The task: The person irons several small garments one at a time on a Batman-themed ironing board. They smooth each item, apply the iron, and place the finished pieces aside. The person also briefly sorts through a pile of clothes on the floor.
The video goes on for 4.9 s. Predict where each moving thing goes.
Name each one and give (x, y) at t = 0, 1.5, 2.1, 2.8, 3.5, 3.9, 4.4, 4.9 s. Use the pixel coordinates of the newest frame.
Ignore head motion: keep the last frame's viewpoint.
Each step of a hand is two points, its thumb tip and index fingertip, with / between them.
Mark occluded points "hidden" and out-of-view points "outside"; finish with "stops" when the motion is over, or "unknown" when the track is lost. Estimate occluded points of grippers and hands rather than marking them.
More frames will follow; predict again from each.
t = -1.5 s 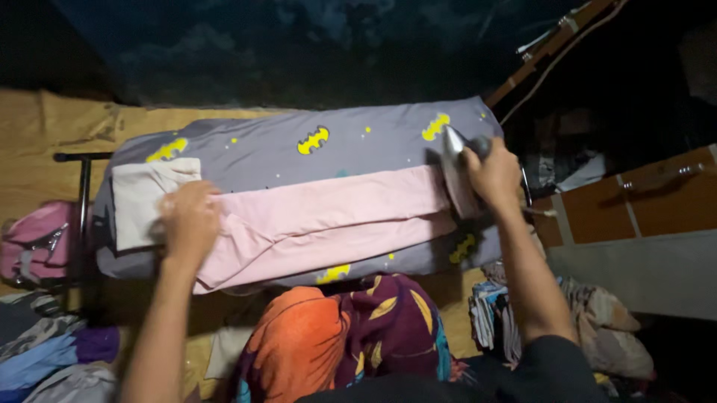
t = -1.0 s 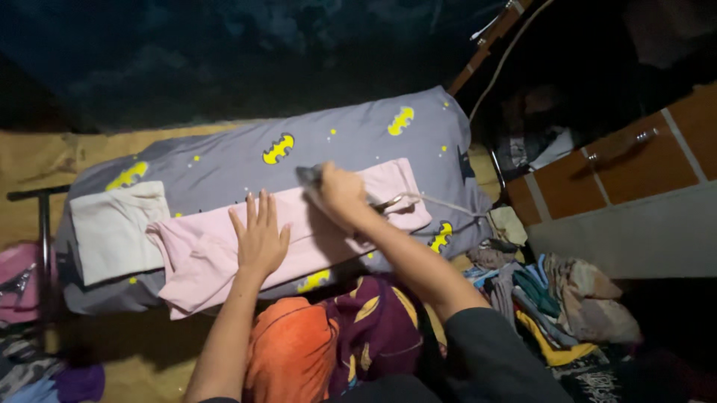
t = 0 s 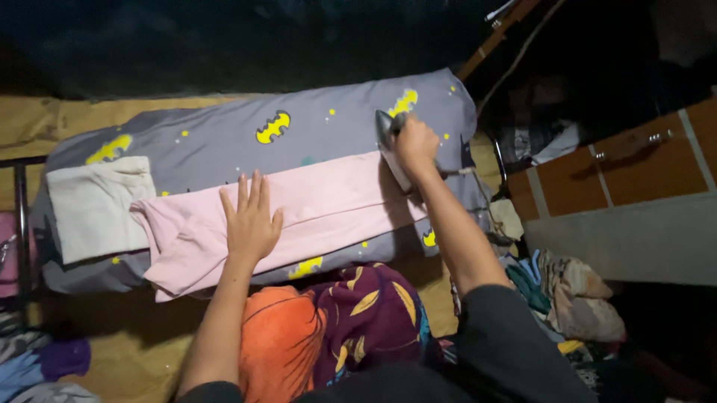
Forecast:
clothes iron: (399, 148) (336, 201) (426, 143) (454, 145) stops
pink garment with teal frill: (289, 222) (276, 227) (285, 227) (247, 239) (223, 247) (222, 244) (364, 240) (663, 343)
left hand: (280, 212)/(262, 179) (217, 257)/(187, 231) (218, 256)/(188, 230) (198, 239)/(222, 225) (169, 265)/(118, 245) (187, 286)/(158, 259) (238, 290)/(236, 266) (322, 288)/(318, 284)
right hand: (394, 130)/(408, 125) (308, 200)/(328, 191) (416, 120)/(432, 101) (291, 186)/(293, 185) (283, 202)/(297, 198) (278, 228)/(294, 214) (401, 246)/(396, 229) (704, 368)/outside

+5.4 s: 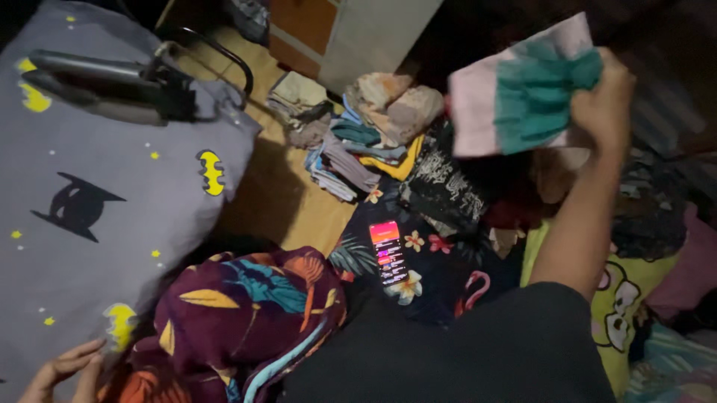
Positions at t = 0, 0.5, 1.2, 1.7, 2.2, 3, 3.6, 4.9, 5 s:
pink garment with teal frill: (524, 95) (486, 148) hidden hidden hidden hidden hidden hidden hidden
left hand: (100, 356)/(93, 363) (76, 368)/(81, 368) outside outside outside outside outside outside outside
right hand: (572, 80)/(571, 59) (436, 198)/(448, 162) (57, 397)/outside outside outside outside outside outside outside

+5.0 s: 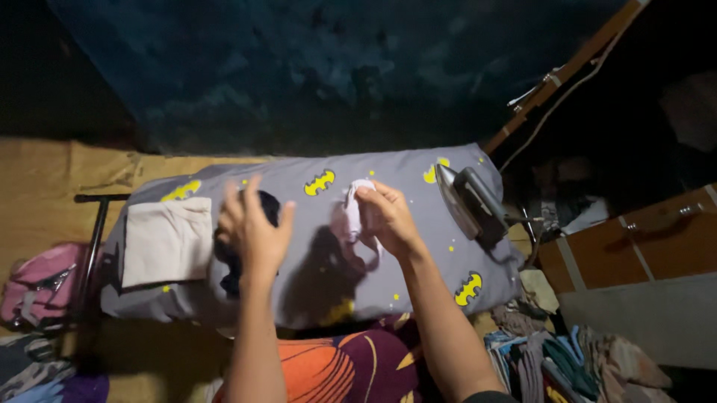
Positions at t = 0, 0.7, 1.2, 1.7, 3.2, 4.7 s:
clothes iron: (473, 204) (473, 204) (473, 204) (473, 204) (473, 204) (466, 186)
lilac underwear: (357, 222) (357, 225) (352, 248) (354, 282) (363, 230) (386, 227)
left hand: (290, 209)/(260, 182) (322, 225)/(321, 235) (286, 244)/(320, 223) (304, 266)/(308, 279) (371, 264)/(372, 256) (380, 277)/(381, 253)
right hand: (362, 192)/(353, 197) (397, 203)/(396, 200) (420, 191)/(410, 195) (431, 227)/(435, 237) (352, 193)/(352, 196) (465, 170)/(480, 168)

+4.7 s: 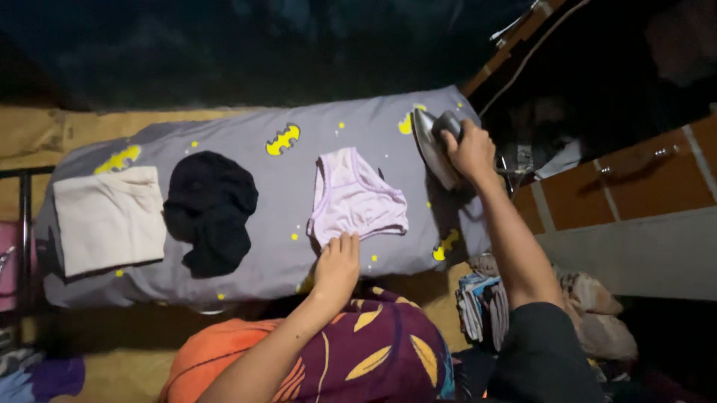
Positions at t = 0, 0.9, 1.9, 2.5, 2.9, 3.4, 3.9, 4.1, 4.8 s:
clothes iron: (444, 149) (359, 161) (421, 158) (424, 158) (424, 158) (424, 158) (410, 154) (409, 155) (348, 184)
lilac underwear: (355, 201) (345, 206) (360, 202) (362, 226) (349, 209) (337, 200) (336, 202) (336, 202) (324, 214)
left hand: (350, 258)/(351, 233) (347, 260)/(346, 257) (345, 253)/(354, 239) (343, 275)/(348, 263) (317, 211)/(306, 187) (342, 216)/(344, 188) (348, 269)/(354, 229) (351, 268)/(352, 233) (341, 265)/(333, 252)
right hand: (442, 134)/(459, 129) (342, 147)/(363, 144) (400, 173)/(419, 140) (411, 251)/(401, 240) (385, 176)/(391, 174) (369, 170)/(378, 156) (406, 134)/(419, 122) (399, 130)/(415, 124) (320, 180)/(348, 169)

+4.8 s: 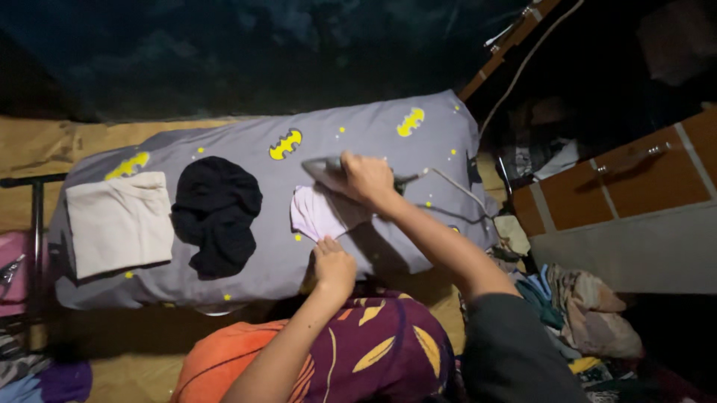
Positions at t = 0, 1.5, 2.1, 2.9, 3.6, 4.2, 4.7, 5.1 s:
clothes iron: (350, 181) (425, 199) stops
lilac underwear: (327, 212) (296, 212) (48, 251) (57, 248) stops
black underwear: (217, 213) (217, 213) (217, 213) (232, 190) (307, 229) (293, 224) (297, 218) (302, 200)
left hand: (343, 262)/(335, 250) (284, 196)/(282, 183) outside (220, 238)/(196, 213) (271, 211)/(265, 202) (239, 227)/(232, 203) (233, 223)/(248, 208) (256, 213)/(243, 186)
right hand: (323, 177)/(350, 166) (312, 174)/(295, 173) (68, 283)/(38, 253) (211, 173)/(206, 159) (316, 202)/(313, 190) (311, 215)/(293, 200) (316, 205)/(305, 190) (316, 203)/(293, 175)

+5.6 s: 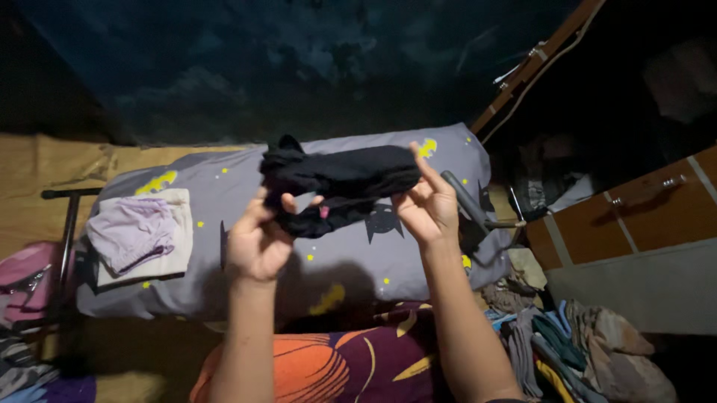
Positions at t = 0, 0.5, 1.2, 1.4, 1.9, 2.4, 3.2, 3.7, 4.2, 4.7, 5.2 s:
black underwear: (336, 185) (278, 205) (274, 210) (302, 187) (318, 214) (323, 220) (303, 248) (308, 224) (312, 221) (340, 158) (359, 219)
left hand: (269, 212)/(277, 183) (219, 215)/(226, 162) (228, 203)/(236, 193) (213, 217)/(216, 211) (258, 233)/(274, 215) (268, 247)/(272, 188) (267, 238)/(272, 213) (233, 210)/(250, 202) (246, 209)/(245, 216) (289, 193)/(275, 184) (318, 264)/(320, 265)
right hand: (420, 162)/(414, 146) (339, 195)/(319, 185) (345, 195)/(336, 190) (396, 181)/(384, 152) (383, 196)/(389, 146) (377, 203)/(388, 146) (342, 227)/(340, 201) (377, 193)/(367, 191) (402, 212)/(380, 190) (428, 165)/(420, 139) (418, 255)/(400, 239)

